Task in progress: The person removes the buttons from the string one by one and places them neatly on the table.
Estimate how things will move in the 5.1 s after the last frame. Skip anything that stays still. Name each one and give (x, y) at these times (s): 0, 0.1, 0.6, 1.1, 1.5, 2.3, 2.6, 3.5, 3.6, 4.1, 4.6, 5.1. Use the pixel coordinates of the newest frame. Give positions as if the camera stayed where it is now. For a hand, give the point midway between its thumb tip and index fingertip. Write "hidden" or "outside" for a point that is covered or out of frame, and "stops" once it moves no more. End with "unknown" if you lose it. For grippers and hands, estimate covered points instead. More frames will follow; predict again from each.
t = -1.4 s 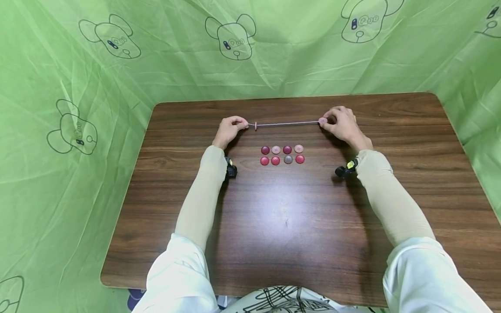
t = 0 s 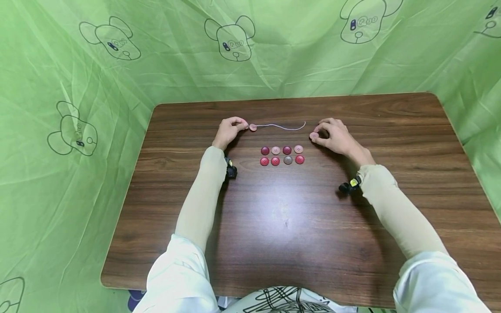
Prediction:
thin lilac string: (279, 126) (279, 126) (279, 126) (279, 126) (279, 126) (274, 125) (271, 125) (299, 128) (300, 128) (297, 129) (297, 129) (301, 128)
light pink button: (314, 136) (313, 138) (311, 146) stops
right hand: (314, 135) (314, 138) (311, 147) (310, 148) (309, 145) (280, 127) (267, 127) (252, 125) (250, 124) (247, 126) (249, 126) (253, 125)

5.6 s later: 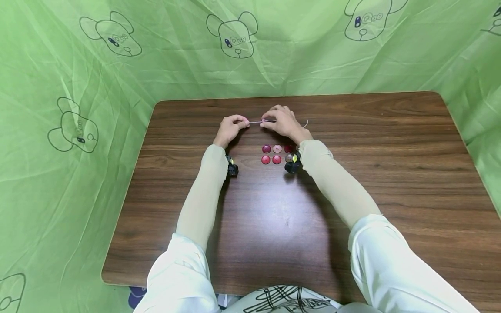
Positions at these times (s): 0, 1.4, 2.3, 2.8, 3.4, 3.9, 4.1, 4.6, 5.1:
thin lilac string: (256, 123) (268, 121) (274, 120) (277, 119) (278, 120) (280, 120) (281, 120) stops
light pink button: (263, 122) (280, 119) (291, 118) (298, 118) (306, 116) (311, 116) (314, 116) (319, 117) (325, 116)
right hand: (260, 122) (278, 119) (289, 117) (296, 117) (304, 116) (312, 115) (314, 116) (319, 116) (324, 116)

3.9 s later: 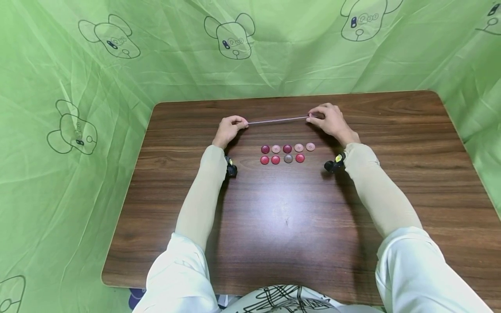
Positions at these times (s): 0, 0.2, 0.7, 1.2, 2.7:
light pink button: (309, 116) (312, 117) (317, 117) (323, 116) (312, 156)
right hand: (309, 115) (311, 116) (317, 116) (322, 116) (309, 157)

